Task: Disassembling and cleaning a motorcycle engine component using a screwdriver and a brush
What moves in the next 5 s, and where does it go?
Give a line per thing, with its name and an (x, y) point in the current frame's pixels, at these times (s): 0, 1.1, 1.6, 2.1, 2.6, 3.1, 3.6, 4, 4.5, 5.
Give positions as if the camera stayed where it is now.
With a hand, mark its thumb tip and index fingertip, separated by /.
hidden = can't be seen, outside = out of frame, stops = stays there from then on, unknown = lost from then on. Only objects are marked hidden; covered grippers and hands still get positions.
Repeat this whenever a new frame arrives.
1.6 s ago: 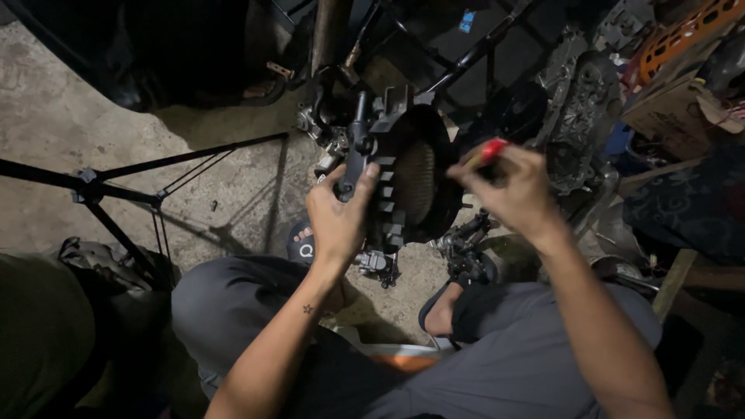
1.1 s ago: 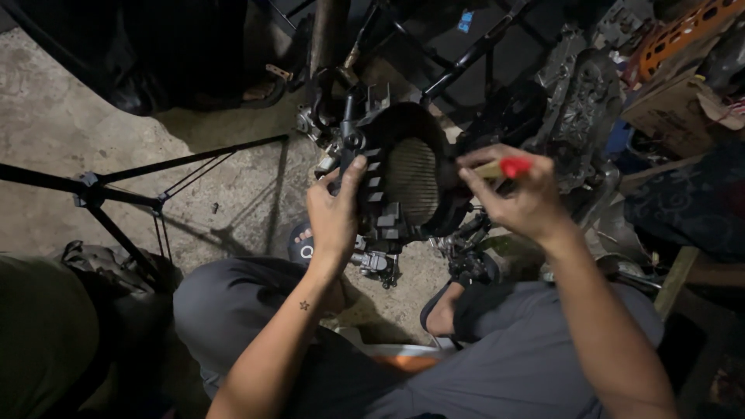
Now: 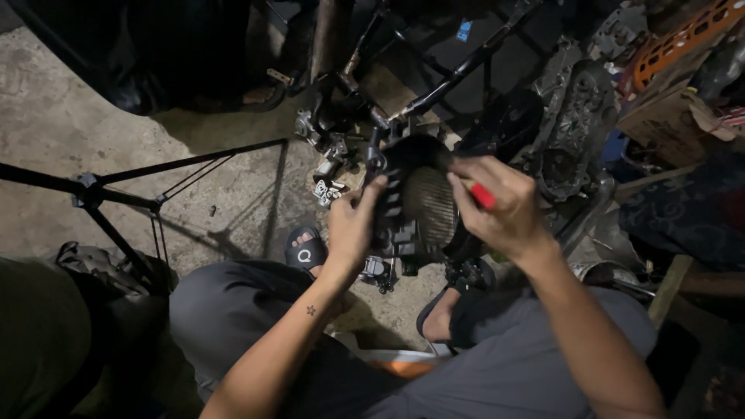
radiator with black fan shroud: (421, 207) (432, 199) (424, 195) (400, 184) (414, 186) (418, 191) (421, 194) (418, 192) (421, 202) (418, 195)
wooden paintbrush with red tip: (468, 184) (483, 187) (497, 185) (463, 211) (486, 183) (501, 162) (486, 184) (485, 181) (487, 174) (514, 179)
left hand: (385, 180)/(384, 206) (400, 181)/(396, 201) (399, 176)/(391, 189) (389, 172)/(374, 182) (378, 164)/(378, 181) (375, 166)/(381, 179) (374, 170)/(381, 181) (366, 169)/(378, 180) (369, 175)/(380, 188) (357, 168)/(371, 184)
right hand: (452, 183)/(447, 182) (471, 175)/(467, 176) (478, 176)/(493, 162) (451, 193)/(465, 189) (485, 170)/(474, 167) (487, 161)/(490, 159) (469, 173)/(474, 169) (475, 175)/(472, 173) (475, 170)/(470, 170) (509, 162)/(501, 161)

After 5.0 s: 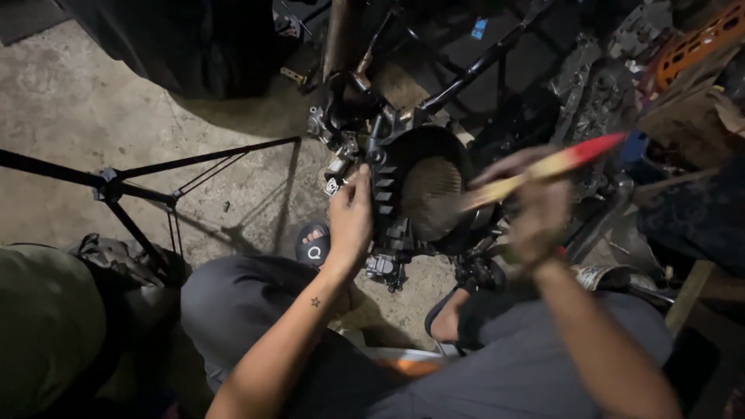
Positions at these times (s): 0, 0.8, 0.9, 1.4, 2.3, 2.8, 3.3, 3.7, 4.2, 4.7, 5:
radiator with black fan shroud: (426, 194) (423, 228) (420, 225) (422, 149) (410, 156) (420, 151) (428, 164) (431, 165) (425, 162) (415, 162) (403, 158)
wooden paintbrush with red tip: (521, 179) (502, 182) (501, 179) (510, 170) (523, 157) (425, 206) (469, 196) (467, 185) (462, 196) (479, 195) (475, 191)
left hand: (365, 166)/(379, 183) (384, 151)/(388, 167) (375, 146)/(383, 165) (317, 145)/(386, 137) (342, 165)/(375, 149) (349, 168)/(381, 158) (356, 176)/(375, 166) (355, 177)/(373, 169) (351, 165)/(379, 154) (363, 166)/(380, 164) (374, 167)/(377, 168)
right hand: (517, 162)/(509, 161) (481, 211)/(499, 204) (471, 203)/(492, 199) (482, 167)/(488, 164) (519, 139)/(503, 137) (421, 193)/(409, 181) (446, 193)/(433, 197) (454, 202)/(438, 197) (464, 208)/(445, 199) (468, 192)/(469, 204) (459, 176)/(462, 183)

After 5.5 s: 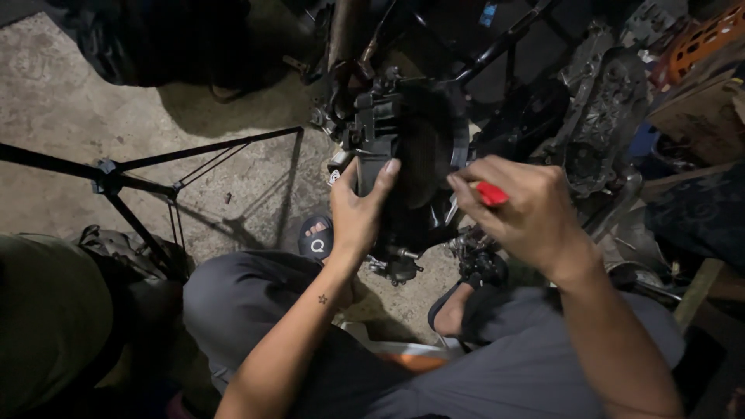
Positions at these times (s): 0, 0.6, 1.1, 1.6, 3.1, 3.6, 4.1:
radiator with black fan shroud: (410, 166) (407, 166) (417, 170) (431, 181) (442, 195) (447, 203) (447, 203)
wooden paintbrush with red tip: (476, 190) (517, 173) (545, 155) (500, 170) (511, 186) (541, 162) (533, 155)
left hand: (402, 162)/(392, 164) (398, 161)/(391, 165) (405, 169)/(395, 173) (424, 182)/(402, 185) (410, 179)/(405, 192) (446, 203)/(422, 203) (440, 196)/(420, 194)
right hand: (452, 193)/(461, 195) (497, 170)/(502, 179) (524, 146)/(530, 138) (486, 161)/(493, 167) (494, 183)/(493, 180) (530, 145)/(530, 135) (518, 142)/(519, 137)

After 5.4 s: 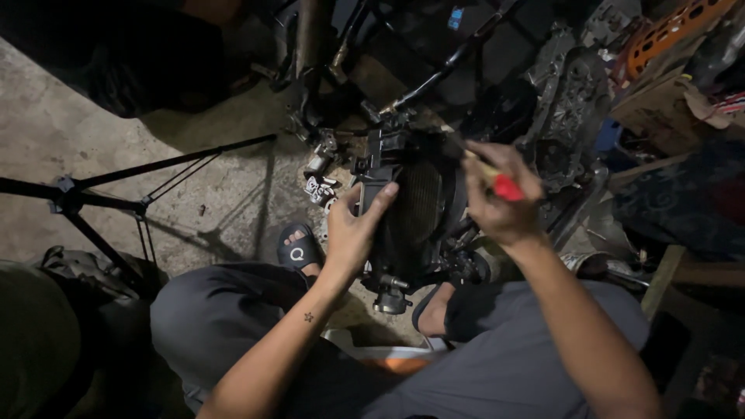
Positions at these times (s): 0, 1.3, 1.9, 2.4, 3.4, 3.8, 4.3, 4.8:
radiator with black fan shroud: (411, 207) (419, 212) (419, 219) (415, 216) (421, 204) (424, 199) (419, 195) (409, 191)
wooden paintbrush with red tip: (480, 165) (498, 170) (463, 194) (476, 186) (507, 175) (483, 204) (486, 195) (508, 196)
left hand: (389, 187)/(381, 197) (384, 175)/(383, 183) (392, 188)/(383, 187) (385, 187)/(374, 186) (372, 164)/(381, 170) (380, 173)/(385, 170) (385, 185)/(381, 182) (388, 191)/(373, 179)
right hand: (471, 156)/(471, 150) (476, 160)/(483, 161) (456, 180)/(450, 179) (454, 172)/(454, 176) (482, 172)/(484, 170) (452, 213)/(452, 209) (462, 204)/(457, 203) (475, 190)/(477, 190)

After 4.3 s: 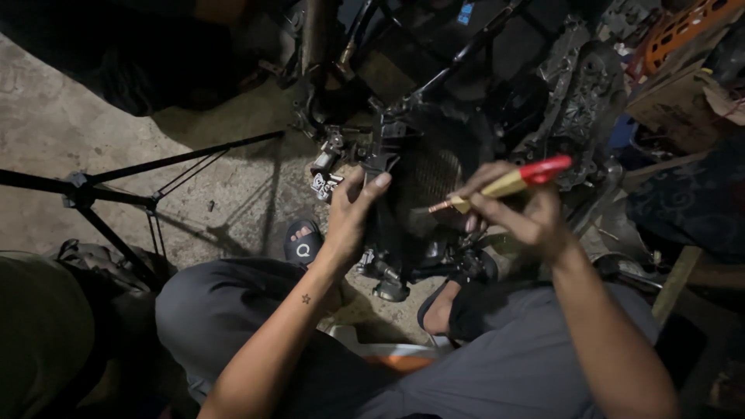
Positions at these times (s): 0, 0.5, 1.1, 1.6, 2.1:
radiator with black fan shroud: (423, 192) (412, 188) (418, 201) (422, 204) (428, 212)
wooden paintbrush with red tip: (489, 192) (511, 193) (510, 183) (536, 182) (497, 182)
left hand: (388, 181)/(384, 179) (390, 187)/(376, 175) (410, 202)/(380, 173) (434, 230)/(407, 181) (443, 234)/(413, 179)
right hand: (464, 201)/(459, 199) (477, 187)/(479, 187) (495, 175)/(495, 175) (495, 173)/(499, 173) (491, 180)/(492, 172)

